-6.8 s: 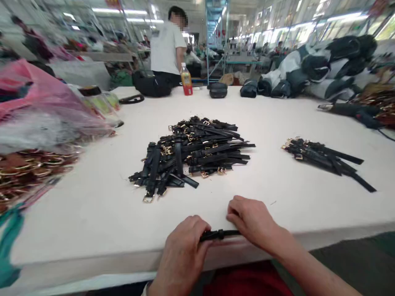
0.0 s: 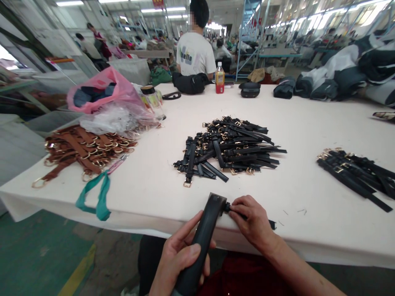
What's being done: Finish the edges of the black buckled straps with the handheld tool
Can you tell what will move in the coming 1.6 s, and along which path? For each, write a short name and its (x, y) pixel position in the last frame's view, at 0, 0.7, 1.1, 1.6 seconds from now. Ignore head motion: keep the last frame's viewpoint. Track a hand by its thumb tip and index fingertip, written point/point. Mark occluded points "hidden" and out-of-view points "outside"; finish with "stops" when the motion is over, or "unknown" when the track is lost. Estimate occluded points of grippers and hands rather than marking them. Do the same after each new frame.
black handheld trimmer tool: (201, 243) (193, 247) (202, 243) (201, 243)
left hand: (198, 243)/(203, 212) (186, 250)/(196, 219) (194, 256)/(200, 221) (201, 240)/(204, 211)
right hand: (232, 212)/(228, 212) (229, 199)/(230, 201) (228, 198)/(229, 201) (232, 203)/(229, 198)

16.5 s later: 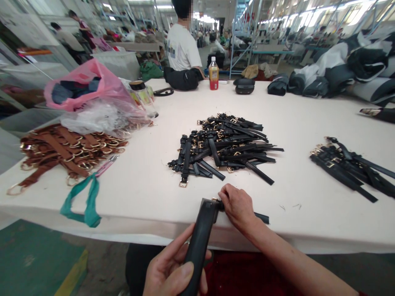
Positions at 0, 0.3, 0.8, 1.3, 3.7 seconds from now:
black handheld trimmer tool: (198, 245) (200, 241) (200, 242) (199, 239) (225, 236)
left hand: (193, 258)/(194, 226) (199, 245)/(198, 216) (203, 237)/(202, 211) (203, 227)/(202, 205) (230, 252)/(224, 220)
right hand: (221, 192)/(224, 197) (222, 191)/(225, 196) (226, 190)/(224, 191) (233, 212)/(230, 205) (236, 212)/(237, 206)

